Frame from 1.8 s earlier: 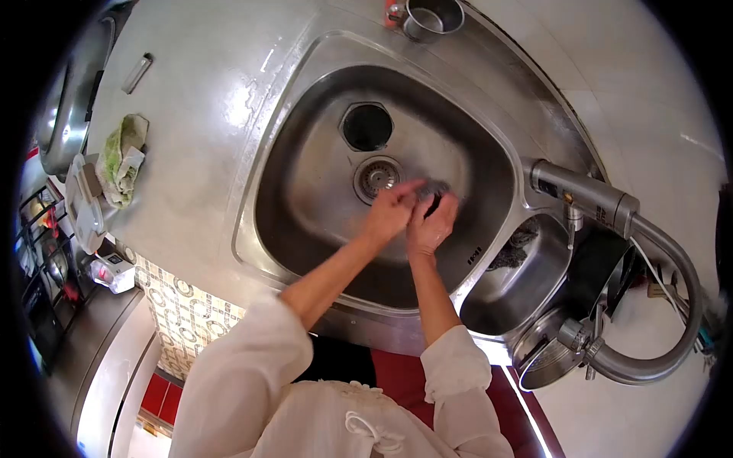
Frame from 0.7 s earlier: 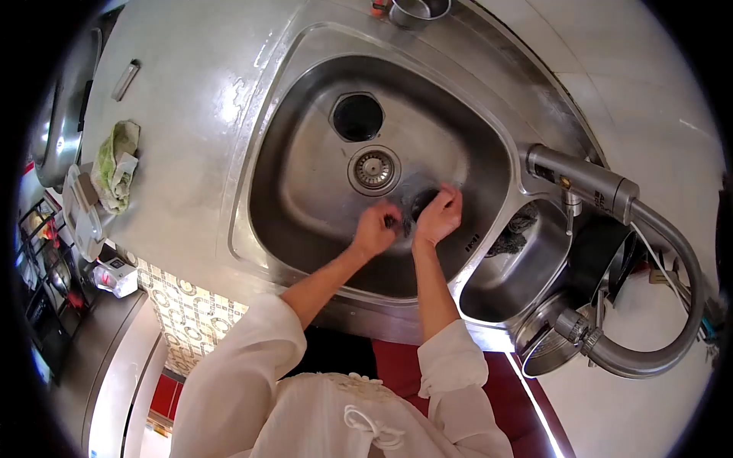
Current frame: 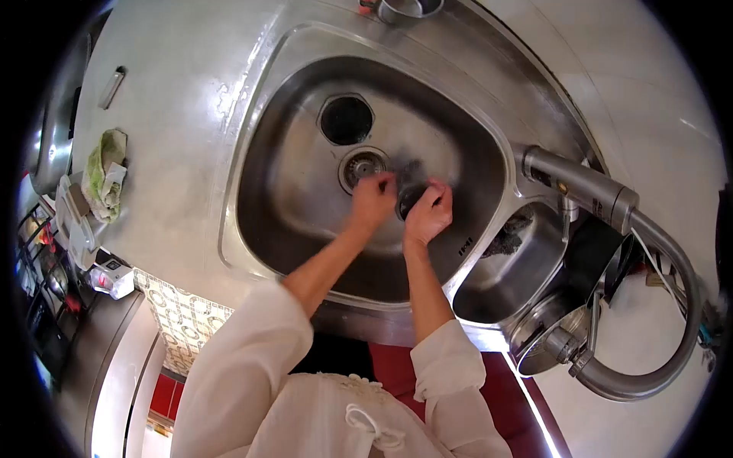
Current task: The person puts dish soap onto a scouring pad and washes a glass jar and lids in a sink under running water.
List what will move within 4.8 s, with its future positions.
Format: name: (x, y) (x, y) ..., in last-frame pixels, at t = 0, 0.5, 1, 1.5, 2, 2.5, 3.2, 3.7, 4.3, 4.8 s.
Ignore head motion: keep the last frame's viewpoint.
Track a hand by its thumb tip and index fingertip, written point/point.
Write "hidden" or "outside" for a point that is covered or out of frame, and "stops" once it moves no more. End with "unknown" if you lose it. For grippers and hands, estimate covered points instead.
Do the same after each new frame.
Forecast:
gray mesh scouring pad: (403, 177) (396, 198) (387, 209) (378, 221) (407, 184) (430, 180) (390, 187) (434, 181) (408, 176) (396, 200)
left hand: (394, 182)/(396, 174) (388, 199)/(390, 183) (392, 191)/(398, 182) (381, 201)/(386, 191) (393, 193)/(401, 178) (415, 178)/(421, 172) (386, 192)/(389, 178) (421, 176)/(426, 171) (398, 183)/(400, 172) (394, 195)/(392, 184)
right hand: (438, 185)/(433, 182) (429, 179)/(423, 176) (428, 183)/(435, 165) (441, 191)/(446, 194) (438, 189)/(433, 195) (431, 183)/(430, 185) (409, 179)/(415, 176) (434, 188)/(437, 193) (432, 184)/(436, 189) (425, 202)/(454, 196)

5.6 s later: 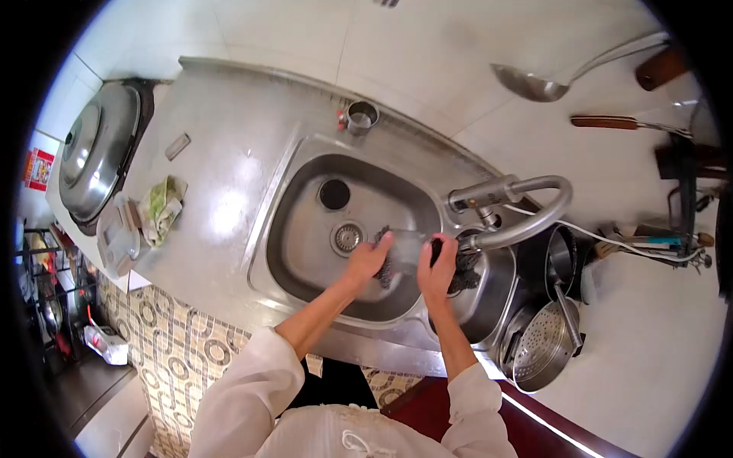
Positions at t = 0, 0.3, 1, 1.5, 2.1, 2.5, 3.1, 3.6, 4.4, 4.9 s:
glass jar with black end: (409, 252) (420, 261) (398, 266) (391, 255) (395, 258) (404, 254) (391, 261) (378, 259) (390, 265) (395, 268)
gray mesh scouring pad: (383, 258) (389, 285) (384, 292) (370, 289) (371, 289) (384, 285) (381, 258) (358, 272) (386, 246) (386, 251)
metal faucet handle: (489, 219) (489, 219) (489, 219) (490, 225) (490, 234) (501, 224) (494, 220) (488, 216) stops
left hand: (390, 237)/(387, 250) (409, 238)/(420, 248) (399, 272)/(395, 249) (368, 245)/(378, 248) (374, 244)/(382, 249) (391, 242)/(395, 245) (394, 267)/(382, 243) (368, 244)/(369, 249) (380, 246)/(372, 237) (392, 241)/(385, 233)
right hand: (427, 246)/(437, 237) (448, 252)/(454, 244) (411, 247)/(420, 237) (475, 238)/(452, 235) (490, 220)/(494, 224) (505, 216)/(510, 219) (406, 240)/(396, 240) (404, 245)/(395, 239) (411, 256)/(405, 253) (420, 255)/(407, 255)

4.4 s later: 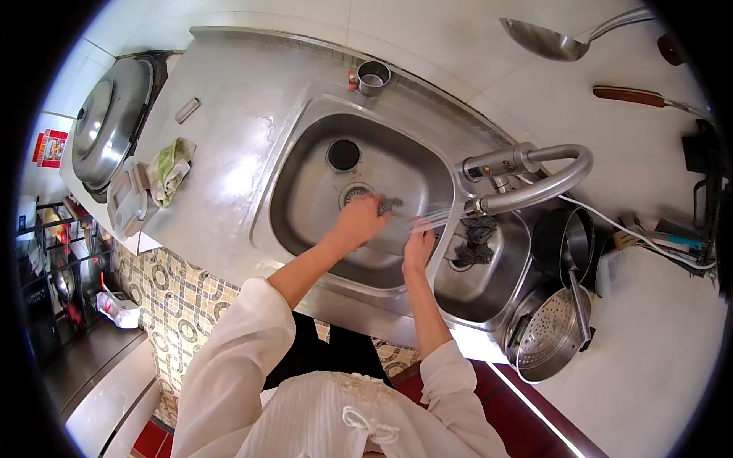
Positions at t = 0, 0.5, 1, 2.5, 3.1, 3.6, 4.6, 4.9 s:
glass jar with black end: (396, 229) (401, 233) (402, 231) (388, 247) (387, 234) (392, 240) (400, 246) (396, 235)
gray mesh scouring pad: (388, 206) (385, 209) (386, 212) hidden (328, 238) stops
left hand: (386, 209)/(379, 199) (396, 203)/(392, 195) (389, 203)/(382, 196) (394, 236)/(389, 249) (390, 251)/(374, 213) (401, 213)/(398, 211) (411, 229)/(407, 218) (405, 230)/(399, 218)
right hand: (419, 221)/(413, 218) (428, 221)/(416, 221) (420, 217)/(410, 218) (409, 226)/(405, 219) (392, 213)/(403, 209) (409, 220)/(407, 215) (417, 226)/(412, 221) (419, 217)/(411, 206)

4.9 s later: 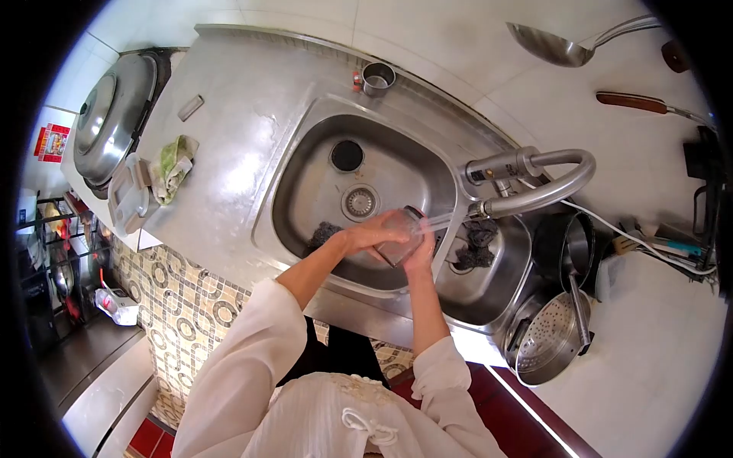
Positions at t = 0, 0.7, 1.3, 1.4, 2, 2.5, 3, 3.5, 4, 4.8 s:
glass jar with black end: (399, 237) (400, 230) (404, 235) (402, 236) (405, 238) (410, 248) (408, 243) (404, 227) (405, 221) (395, 223)
left hand: (408, 232)/(401, 219) (409, 234)/(400, 198) (411, 225)/(416, 215) (411, 216)/(413, 212) (414, 206)/(410, 207) (426, 193)/(433, 203) (419, 234)/(422, 216) (404, 206)/(400, 206) (408, 241)/(395, 209) (403, 239)/(382, 198)
right hand: (421, 219)/(413, 208) (423, 222)/(405, 216) (422, 233)/(400, 226) (419, 233)/(397, 225) (426, 232)/(406, 227) (422, 242)/(407, 232) (428, 239)/(404, 233) (433, 227)/(418, 217) (427, 207)/(414, 203) (411, 215)/(399, 216)

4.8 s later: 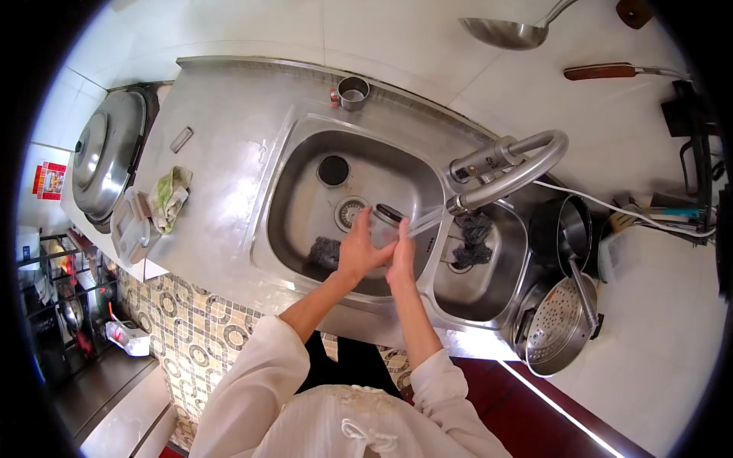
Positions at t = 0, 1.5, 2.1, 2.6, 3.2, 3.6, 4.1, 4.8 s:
glass jar with black end: (385, 229) (383, 246) (392, 243) (376, 256) (378, 249) (393, 247) (383, 242) (388, 253)
gray mesh scouring pad: (325, 252) (325, 252) (340, 238) (351, 247) (376, 223) (394, 224) (371, 207) (379, 193)
left hand: (394, 244)/(369, 207) (387, 214)/(391, 213) (362, 226)/(362, 220) (384, 233)/(398, 228) (381, 229)/(390, 219) (391, 229)/(391, 216) (369, 193)/(374, 198) (378, 192)/(377, 194)
right hand: (400, 219)/(389, 222) (406, 233)/(391, 227) (416, 236)/(405, 228) (395, 242)/(387, 235) (407, 237)/(391, 232) (416, 233)/(397, 224) (402, 230)/(379, 233) (409, 245)/(388, 244)

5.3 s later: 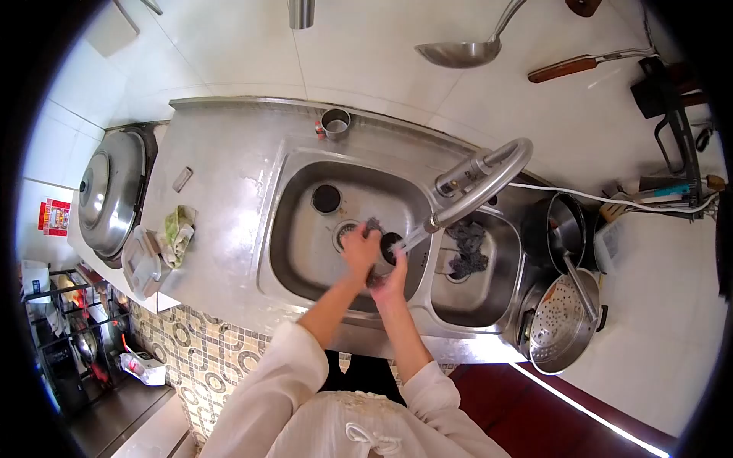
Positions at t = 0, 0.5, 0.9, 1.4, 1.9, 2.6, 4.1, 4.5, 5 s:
glass jar with black end: (385, 256) (390, 254) (388, 262) (391, 252) (381, 262) (387, 263) (399, 267) (395, 258) (382, 252)
gray mesh scouring pad: (371, 230) (374, 263) (365, 247) (372, 245) (368, 242) (389, 251) (348, 246) stops
left hand: (370, 235)/(369, 226) (377, 253)/(375, 234) (377, 247)/(387, 238) (381, 250)/(377, 227) (384, 238)/(370, 232) (399, 250)/(399, 233) (395, 217)/(401, 231) (401, 271)/(396, 236) (383, 238)/(371, 241)
right hand: (401, 246)/(383, 240) (407, 243)/(391, 241) (401, 245)/(386, 243) (408, 241)/(391, 237) (395, 251)/(384, 249) (419, 248)/(393, 246) (416, 257)/(385, 256) (416, 243)/(388, 244) (393, 239)/(389, 237)

